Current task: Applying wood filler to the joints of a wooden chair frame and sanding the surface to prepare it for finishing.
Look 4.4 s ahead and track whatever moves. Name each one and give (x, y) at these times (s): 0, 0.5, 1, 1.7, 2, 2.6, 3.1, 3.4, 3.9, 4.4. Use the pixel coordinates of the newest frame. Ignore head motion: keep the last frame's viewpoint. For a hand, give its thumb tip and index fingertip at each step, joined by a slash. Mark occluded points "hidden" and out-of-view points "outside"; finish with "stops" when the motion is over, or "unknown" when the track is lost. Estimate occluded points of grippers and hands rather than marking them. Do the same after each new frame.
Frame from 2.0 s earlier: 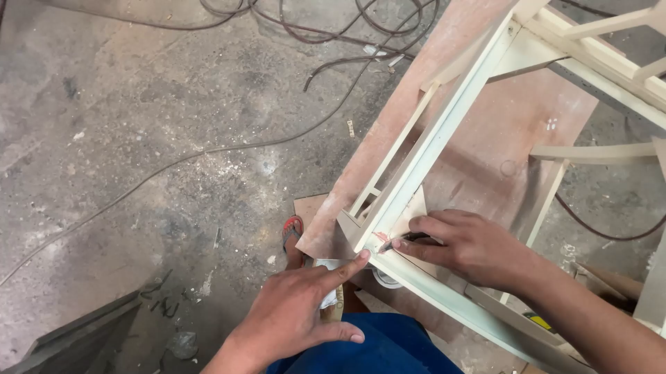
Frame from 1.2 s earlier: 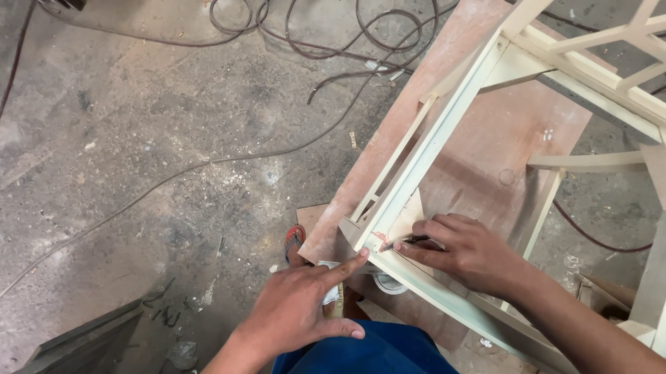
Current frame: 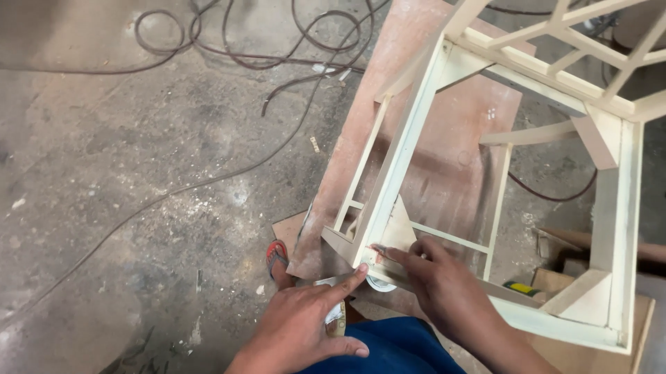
small putty knife with black handle: (398, 256) (395, 257) (405, 257) (400, 257) (397, 258) (405, 260) (408, 261) (401, 266) (411, 271) (421, 267)
right hand: (404, 271)/(378, 246) (403, 272)/(382, 247) (416, 267)/(397, 248) (402, 267)/(389, 255) (407, 267)/(385, 251) (419, 272)/(395, 254) (424, 275)/(401, 252) (407, 283)/(389, 260) (421, 294)/(399, 274) (431, 273)/(416, 265)

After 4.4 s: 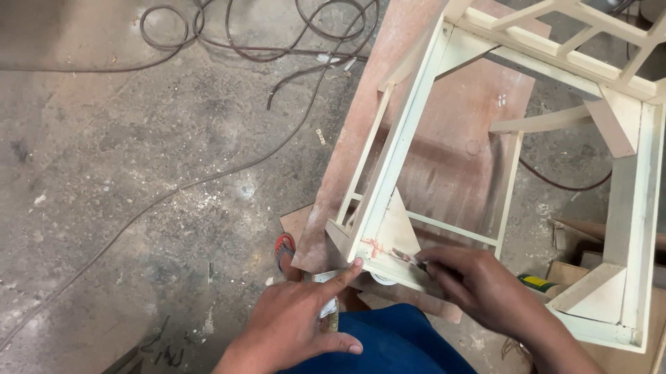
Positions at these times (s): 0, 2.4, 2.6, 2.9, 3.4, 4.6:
small putty knife with black handle: (418, 263) (445, 367) outside outside outside outside
yellow paper scrap with pink wood filler: (330, 311) hidden (290, 337) outside outside outside
right hand: (428, 268)/(413, 260) (437, 361)/(442, 369) outside outside outside outside

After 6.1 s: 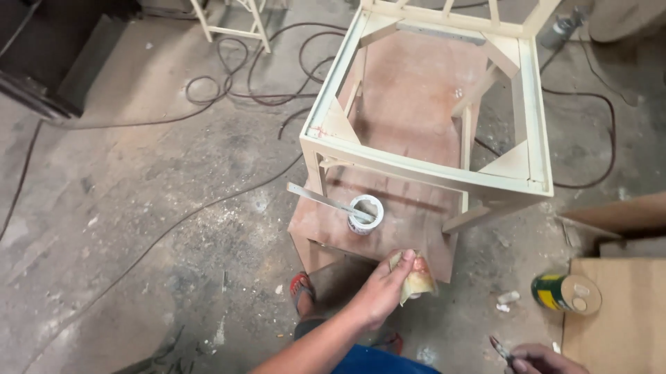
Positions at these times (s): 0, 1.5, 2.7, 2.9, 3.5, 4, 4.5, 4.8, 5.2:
small putty knife with black handle: (503, 352) (553, 174) (516, 180) (531, 182) (531, 192) (520, 173) (518, 184) (527, 190) (544, 190)
yellow paper scrap with pink wood filler: (415, 275) (505, 214) (478, 236) (477, 240) (477, 238) (479, 234) stops
left hand: (410, 251)/(421, 260) (531, 218)/(483, 182) (502, 246)/(473, 200) (502, 250)/(473, 204) (501, 250)/(473, 202) (503, 242)/(474, 197) stops
right hand: (513, 365)/(512, 357) (562, 176)/(539, 175) (537, 190)/(514, 181) (547, 187)/(523, 182) (547, 212)/(521, 191) (545, 183)/(517, 171) (544, 193)/(515, 186) (555, 199)/(525, 191) (569, 198)/(539, 191)

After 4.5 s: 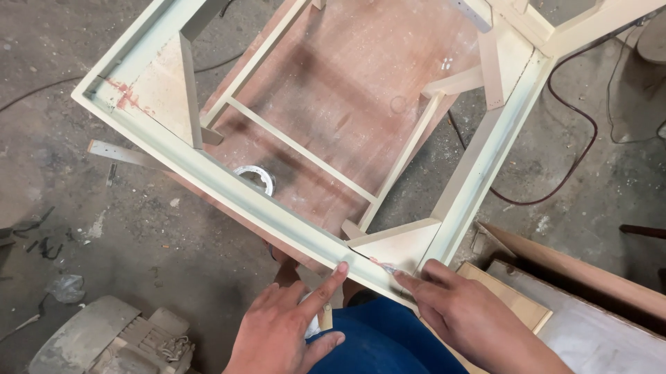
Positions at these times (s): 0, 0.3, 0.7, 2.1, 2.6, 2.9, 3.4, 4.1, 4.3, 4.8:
small putty knife with black handle: (399, 273) (407, 279) (426, 287) (422, 292) (421, 305) (418, 278) (425, 286) (449, 302) (427, 300) (458, 290)
yellow paper scrap with pink wood filler: (321, 320) (321, 319) (320, 320) (322, 324) (320, 325) (321, 328) (320, 324) (352, 301) (383, 300) (407, 303)
left hand: (344, 335)/(344, 262) (342, 333)/(341, 263) (342, 335)/(340, 262) (348, 344)/(342, 261) (349, 349)/(343, 260) (349, 354)/(342, 261) (348, 355)/(343, 261) (341, 296)/(337, 247) (362, 311)/(361, 252) (392, 333)/(384, 268)
right hand: (417, 302)/(393, 274) (427, 309)/(405, 280) (443, 312)/(419, 285) (428, 318)/(409, 296) (422, 314)/(403, 299) (431, 302)/(419, 272) (445, 309)/(424, 287) (486, 332)/(458, 309) (460, 323)/(432, 304) (481, 304)/(451, 294)

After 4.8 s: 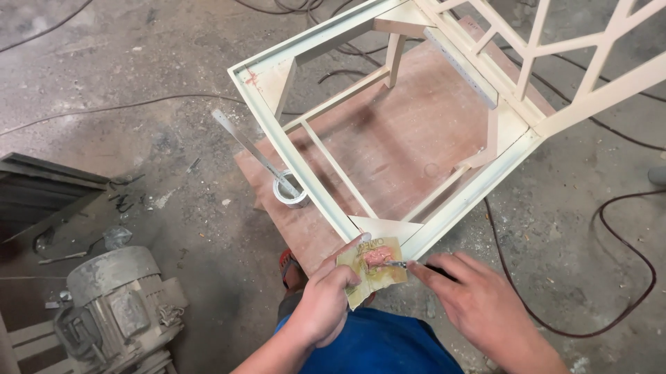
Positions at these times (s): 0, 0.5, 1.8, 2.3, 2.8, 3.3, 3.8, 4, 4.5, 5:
small putty knife with black handle: (416, 266) (406, 275) (412, 255) (409, 253) (412, 246) (417, 239) (404, 261) (407, 261) (412, 256) (413, 247)
yellow paper scrap with pink wood filler: (374, 266) (370, 271) (369, 304) (368, 309) (372, 307) stops
left hand: (354, 277)/(365, 238) (353, 277)/(355, 263) (364, 311)/(363, 256) (366, 313)/(364, 261) (374, 307)/(367, 258) stops
right hand: (432, 285)/(409, 265) (426, 292)/(400, 275) (441, 263)/(397, 259) (431, 262)/(397, 258) (448, 242)/(406, 252) (448, 237)/(405, 247) (430, 271)/(395, 262) (440, 268)/(405, 261) (440, 256)/(401, 260) (443, 252)/(403, 259)

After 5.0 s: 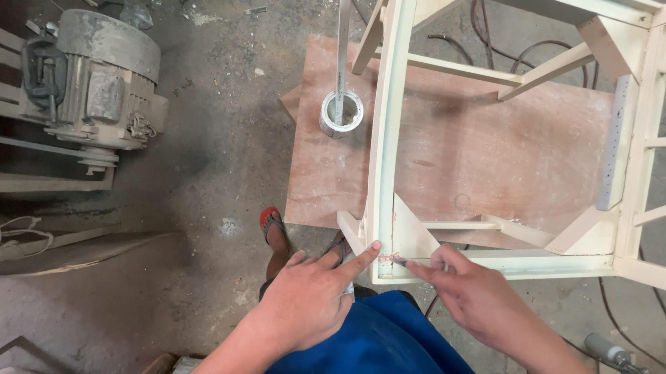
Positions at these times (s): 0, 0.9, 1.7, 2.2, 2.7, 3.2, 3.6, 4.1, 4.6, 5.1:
small putty knife with black handle: (418, 263) (423, 260) (422, 252) (425, 252) (415, 250) (400, 234) (414, 235) (430, 245) (412, 231) (399, 250)
yellow paper scrap with pink wood filler: (349, 290) (347, 288) (351, 284) (352, 284) (350, 284) (353, 285) (353, 284) (350, 284) (340, 276) (333, 271)
left hand: (351, 292)/(378, 241) (350, 289)/(380, 242) (352, 288)/(378, 241) (353, 287)/(379, 242) (352, 287)/(380, 241) (352, 289)/(379, 241) (354, 288)/(379, 241) (351, 288)/(379, 241) (337, 280)/(377, 246) (333, 273)/(378, 246)
right hand: (441, 289)/(401, 265) (438, 287)/(413, 261) (457, 259)/(398, 258) (442, 260)/(411, 260) (441, 257)/(395, 262) (404, 245)/(390, 247) (434, 246)/(394, 251) (436, 269)/(405, 251) (421, 251)/(408, 222) (394, 257)/(396, 229)

